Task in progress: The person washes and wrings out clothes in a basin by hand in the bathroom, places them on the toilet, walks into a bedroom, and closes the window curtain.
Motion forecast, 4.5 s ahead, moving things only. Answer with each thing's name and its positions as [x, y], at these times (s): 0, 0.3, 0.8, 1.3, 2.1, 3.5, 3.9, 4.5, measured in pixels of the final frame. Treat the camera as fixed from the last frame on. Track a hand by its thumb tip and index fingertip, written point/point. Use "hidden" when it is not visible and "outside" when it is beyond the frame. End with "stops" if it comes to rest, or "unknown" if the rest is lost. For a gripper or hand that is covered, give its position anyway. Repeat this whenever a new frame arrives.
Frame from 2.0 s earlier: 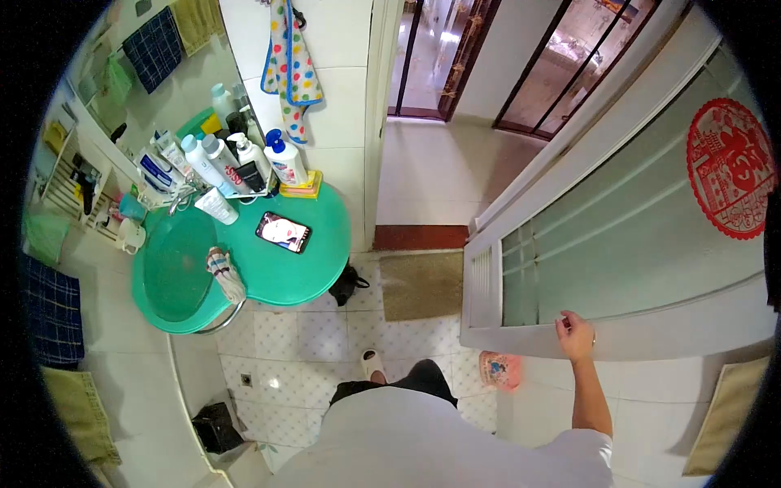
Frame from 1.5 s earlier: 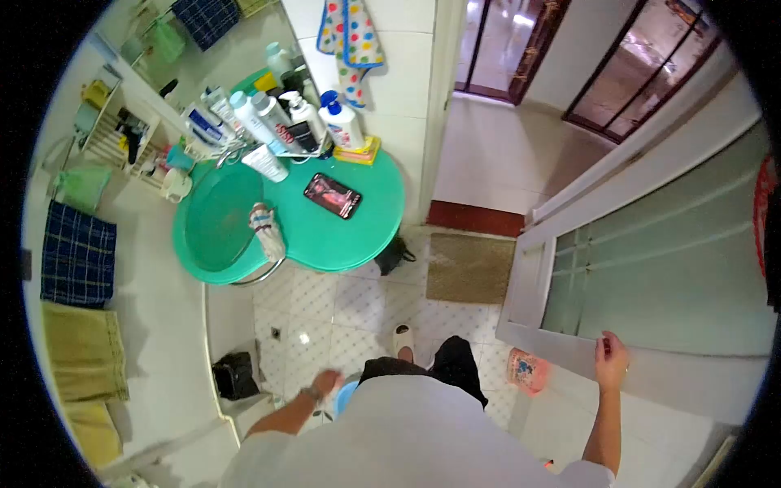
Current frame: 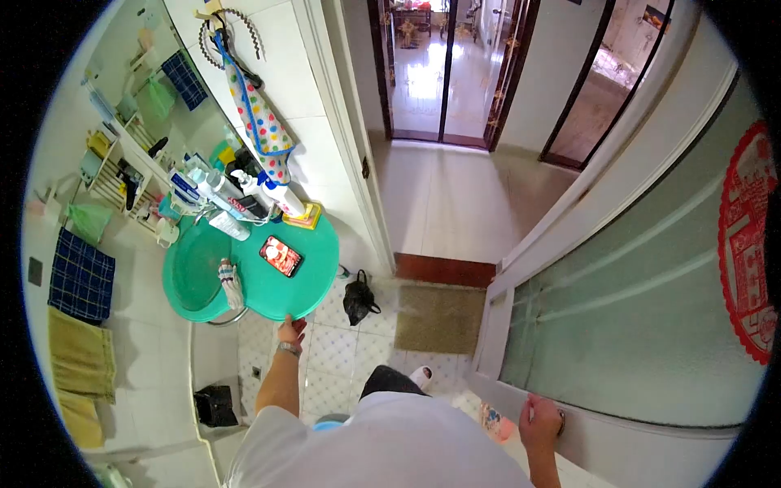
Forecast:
white door with frosted glass: [628, 305] [617, 324] [601, 347] [601, 347] [601, 347] hidden hidden hidden
left hand: [287, 313]/[297, 317] [286, 313]/[296, 316] [285, 314]/[295, 319] [284, 319]/[293, 329] [382, 224]/[374, 233] unknown
right hand: [527, 405]/[530, 398] [526, 407]/[531, 397] [519, 390]/[524, 377] [496, 290]/[497, 285] [466, 182]/[466, 186] unknown

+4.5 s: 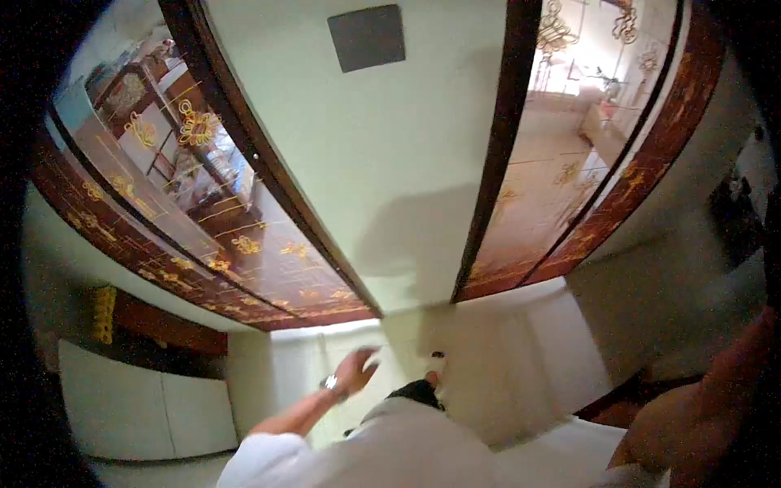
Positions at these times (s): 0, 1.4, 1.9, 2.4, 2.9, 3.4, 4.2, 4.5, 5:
brown mesh door curtain with gold patterns: [592, 152] [568, 109] [497, 86] [490, 146] [596, 190] hidden hidden hidden hidden
left hand: [376, 364]/[375, 349] [610, 177]/[618, 165] [575, 125]/[574, 113] [538, 89]/[534, 80] [508, 81]/[503, 77] [493, 63]/[489, 59] [475, 58]/[471, 55] [467, 55]/[463, 54] [439, 56]/[434, 56]

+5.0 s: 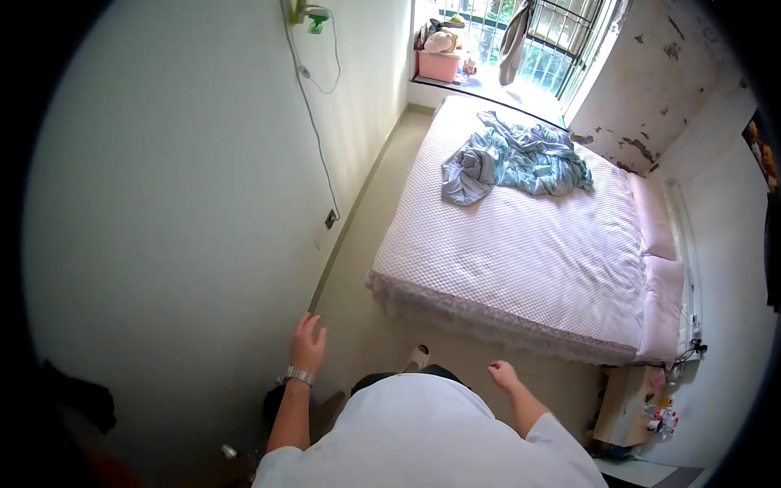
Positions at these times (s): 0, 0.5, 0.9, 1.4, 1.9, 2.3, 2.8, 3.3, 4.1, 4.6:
left hand: [323, 332]/[318, 318] [324, 266]/[320, 255] [322, 199]/[326, 189] [332, 173]/[339, 163] [371, 121]/[378, 116] [385, 112]/[385, 112] [367, 110]/[367, 114] [361, 117]/[362, 122] [400, 77]/[400, 82] [432, 57]/[431, 60]
right hand: [487, 369]/[489, 367] [424, 298]/[426, 296] [404, 310]/[409, 311] [372, 274]/[377, 277] [393, 222]/[397, 228] [427, 187]/[429, 192] [429, 177]/[431, 184] [432, 120]/[433, 126] [458, 74]/[459, 78] [465, 82]/[465, 87]

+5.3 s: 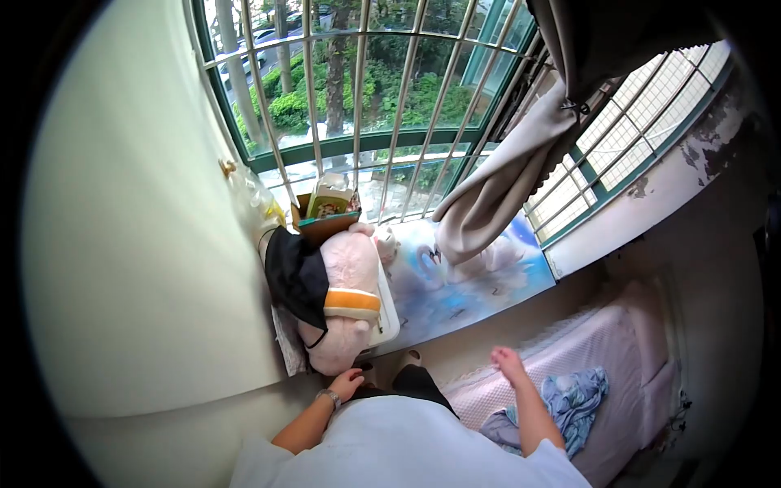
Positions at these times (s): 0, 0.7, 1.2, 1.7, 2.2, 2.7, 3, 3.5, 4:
gray-brown window curtain: [567, 104] [567, 104] [567, 104] [567, 104] [534, 118] [496, 135] [482, 137] [451, 159] [430, 164]
black claw hair clip: [576, 107] [583, 106] [583, 107] [606, 135] [620, 153] [633, 193] [519, 265] [388, 290] [355, 317]
left hand: [364, 378]/[361, 371] [412, 348]/[405, 342] [440, 346]/[432, 341] [443, 338]/[435, 333] [464, 198]/[418, 179] [411, 181]/[414, 180] [459, 207]/[435, 183] [490, 254]/[452, 225] [469, 290]/[446, 259]
right hand: [493, 352]/[490, 351] [581, 106]/[591, 100] [583, 108]/[583, 119] [600, 134]/[595, 141] [611, 156]/[605, 157] [631, 206]/[629, 202] [522, 275]/[520, 271] [397, 292]/[405, 284] [361, 301]/[364, 296]

